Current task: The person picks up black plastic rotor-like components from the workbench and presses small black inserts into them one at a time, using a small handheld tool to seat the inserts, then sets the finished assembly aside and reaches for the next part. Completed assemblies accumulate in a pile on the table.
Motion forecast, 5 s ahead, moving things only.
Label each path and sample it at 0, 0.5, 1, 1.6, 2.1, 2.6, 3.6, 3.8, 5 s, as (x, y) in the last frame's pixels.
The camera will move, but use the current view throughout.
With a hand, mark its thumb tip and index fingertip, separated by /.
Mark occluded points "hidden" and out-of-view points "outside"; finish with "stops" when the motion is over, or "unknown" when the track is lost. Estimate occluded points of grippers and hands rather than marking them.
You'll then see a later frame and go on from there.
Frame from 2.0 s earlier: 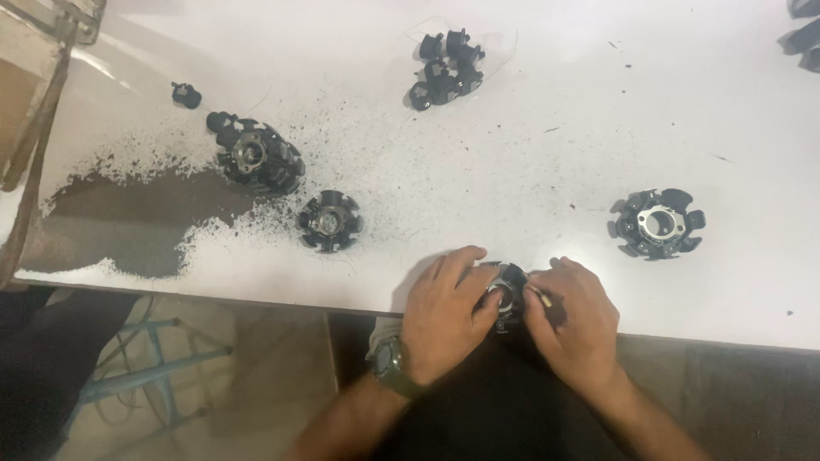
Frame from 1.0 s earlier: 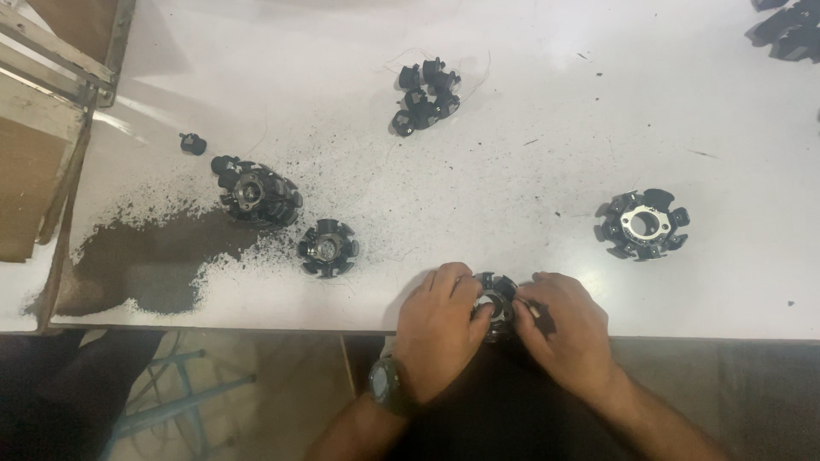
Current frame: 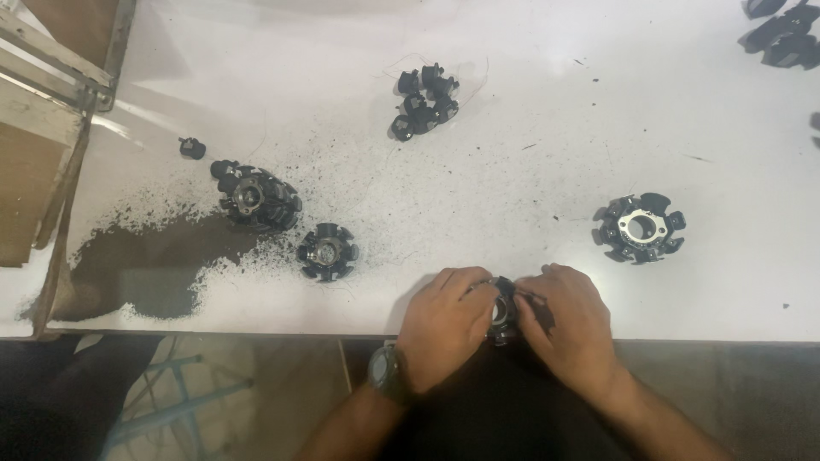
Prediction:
small hand tool with pale handle: (536, 300) (530, 322) (530, 325) (542, 306) (667, 239) (531, 298) (512, 310) stops
black rotor with metal hub: (496, 310) (501, 310) (499, 310) (508, 304) (633, 240) (641, 238) stops
black rotor with metal hub: (639, 228) (639, 228) (639, 228) (639, 228) (695, 199) (704, 196) stops
black rotor with metal hub: (327, 252) (327, 252) (327, 252) (327, 252) (426, 276) (479, 295) stops
left hand: (489, 305)/(491, 292) (485, 305)/(483, 293) (481, 309)/(478, 302) (474, 308)/(472, 300) (457, 309)/(412, 227) (485, 292)/(468, 290) (473, 299)/(470, 287) (478, 306)/(476, 294) (476, 297)/(471, 286)
right hand: (521, 299)/(527, 283) (514, 319)/(516, 302) (514, 320)/(516, 308) (531, 303)/(533, 292) (658, 243)/(671, 242) (522, 300)/(527, 284) (500, 312)/(501, 289) (499, 311)/(499, 289) (499, 305)/(493, 290)

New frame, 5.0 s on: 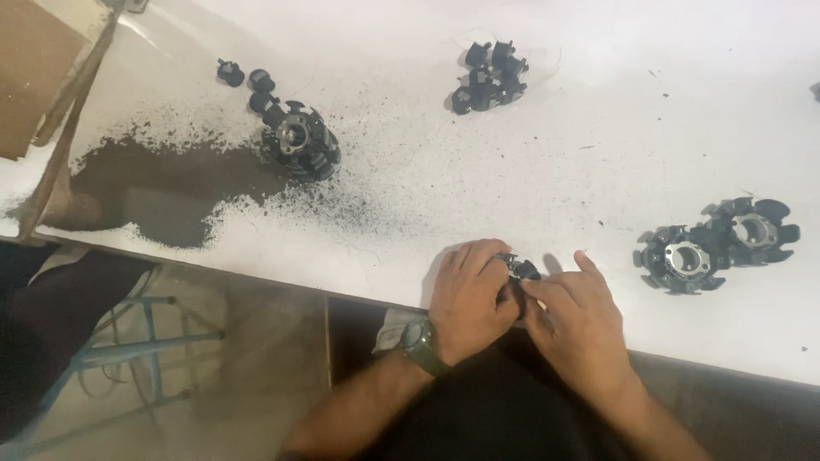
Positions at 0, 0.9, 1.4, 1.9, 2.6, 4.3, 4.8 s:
small hand tool with pale handle: (538, 303) (549, 287) (542, 306) (540, 311) (736, 304) hidden hidden
black rotor with metal hub: (510, 284) (510, 292) (513, 296) (517, 293) (529, 301) hidden hidden
left hand: (507, 286)/(505, 275) (501, 302)/(509, 284) (505, 280)/(505, 270) (501, 291)/(501, 279) (557, 338)/(549, 256) (512, 329)/(525, 281) (445, 226)/(429, 163)
right hand: (529, 298)/(529, 282) (536, 287)/(544, 268) (528, 306)/(535, 285) (525, 306)/(531, 288) (728, 309)/(753, 306) (622, 286)/(625, 272) unknown

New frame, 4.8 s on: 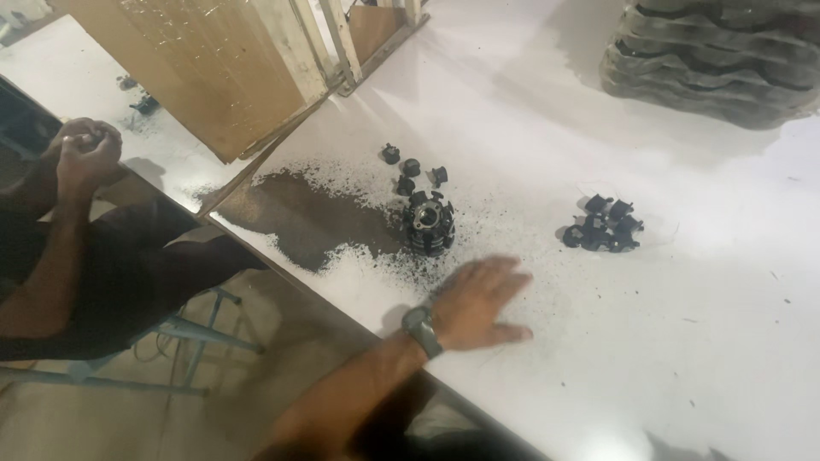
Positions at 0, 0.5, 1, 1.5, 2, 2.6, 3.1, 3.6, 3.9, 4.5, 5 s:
black rotor with metal hub: (428, 219) (428, 221) (462, 290) (592, 430) (604, 450) (599, 446) (603, 451) (606, 450) (606, 452) (607, 449) (595, 452)
left hand: (528, 347)/(530, 285) (453, 216)/(410, 193) (466, 326)/(476, 244) outside/(628, 383) outside/(612, 434) (601, 446)/(606, 432) (607, 449)/(606, 437) (603, 447)/(606, 433) (602, 448)/(604, 436) (592, 416)/(593, 387) (605, 436)/(609, 422)

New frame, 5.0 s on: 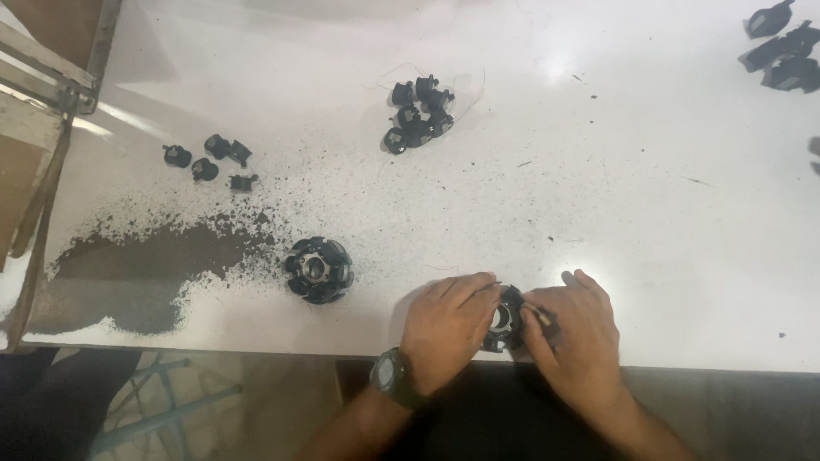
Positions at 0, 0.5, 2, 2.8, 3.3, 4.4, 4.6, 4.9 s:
small hand tool with pale handle: (539, 316) (536, 316) (532, 333) (619, 256) (595, 292) (525, 313) stops
black rotor with metal hub: (498, 319) (496, 318) (507, 318) (594, 257) (603, 253) stops
black rotor with metal hub: (316, 268) (316, 268) (316, 268) (316, 268) (428, 295) (489, 320) (485, 319) (479, 319)
left hand: (497, 303)/(495, 289) (485, 323)/(491, 306) (492, 321)/(489, 311) (309, 292)/(261, 265) (458, 323)/(414, 240) (498, 332)/(485, 314) (485, 323)/(475, 313) (446, 345)/(444, 332)
right hand: (527, 311)/(532, 297) (522, 314)/(527, 297) (517, 331)/(520, 313) (612, 261)/(621, 256) (589, 293)/(599, 284) (518, 313)/(522, 296) stops

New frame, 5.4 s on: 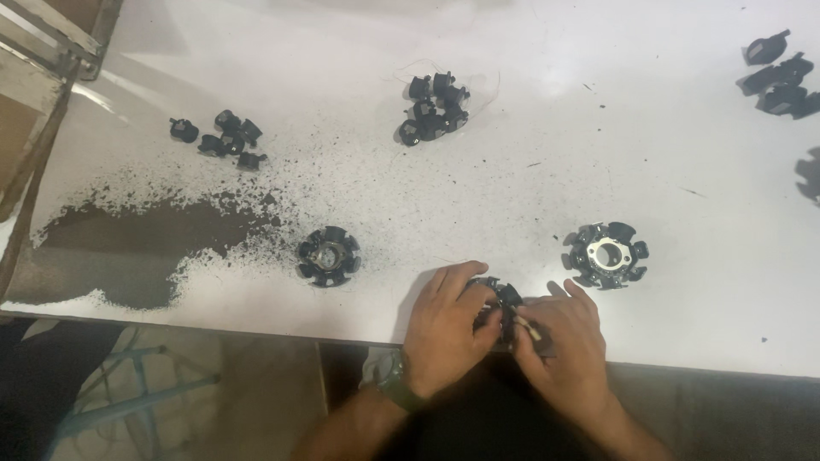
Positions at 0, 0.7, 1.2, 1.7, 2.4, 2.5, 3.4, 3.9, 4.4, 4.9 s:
small hand tool with pale handle: (528, 328) (523, 325) (530, 326) (526, 324) (529, 309) (531, 309) (522, 333) (519, 332) (541, 315) (635, 256)
black rotor with metal hub: (606, 255) (606, 255) (606, 255) (606, 255) (606, 255) (606, 255) (606, 255) (606, 255) (606, 255) (673, 226)
black rotor with metal hub: (491, 311) (493, 312) (495, 309) (493, 310) (490, 317) (493, 319) (496, 319) (496, 316) (515, 312) (608, 258)
black rotor with metal hub: (328, 256) (328, 256) (328, 256) (328, 256) (328, 256) (328, 256) (328, 256) (328, 256) (328, 256) (370, 258)
left hand: (497, 316)/(489, 300) (496, 318)/(492, 307) (489, 310)/(487, 300) (482, 306)/(480, 298) (479, 318)/(480, 305) (486, 320)/(489, 304) (478, 324)/(478, 308) (480, 321)/(480, 308) (446, 307)/(439, 290) (407, 273)/(354, 213)
right hand: (520, 327)/(526, 310) (514, 323)/(516, 304) (519, 324)/(523, 308) (520, 325)/(519, 305) (518, 309)/(523, 293) (517, 310)/(523, 293) (508, 327)/(511, 313) (507, 329)/(507, 312) (531, 316)/(534, 297) (624, 258)/(634, 245)

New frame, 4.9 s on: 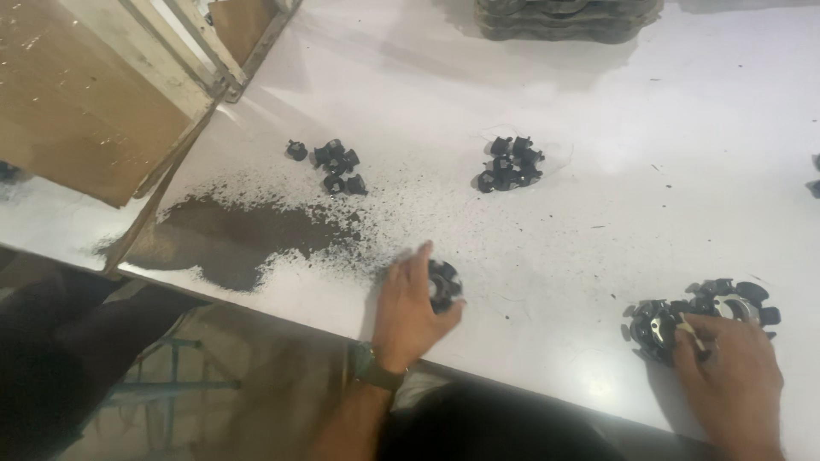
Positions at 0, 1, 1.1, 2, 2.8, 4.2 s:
small hand tool with pale handle: (692, 336) (551, 366) (551, 368) (556, 366) stops
black rotor with metal hub: (433, 287) (518, 345) (518, 346) (524, 345) (517, 346) (519, 353)
left hand: (464, 308)/(428, 245) (519, 348)/(517, 336) (518, 348)/(518, 336) (521, 343)/(518, 337) (498, 319)/(488, 313) (516, 339)/(518, 328)
right hand: (680, 336)/(691, 325) (543, 366)/(549, 348) (540, 367)/(547, 348) (545, 363)/(550, 347) (551, 359)/(554, 341) (544, 360)/(547, 340)

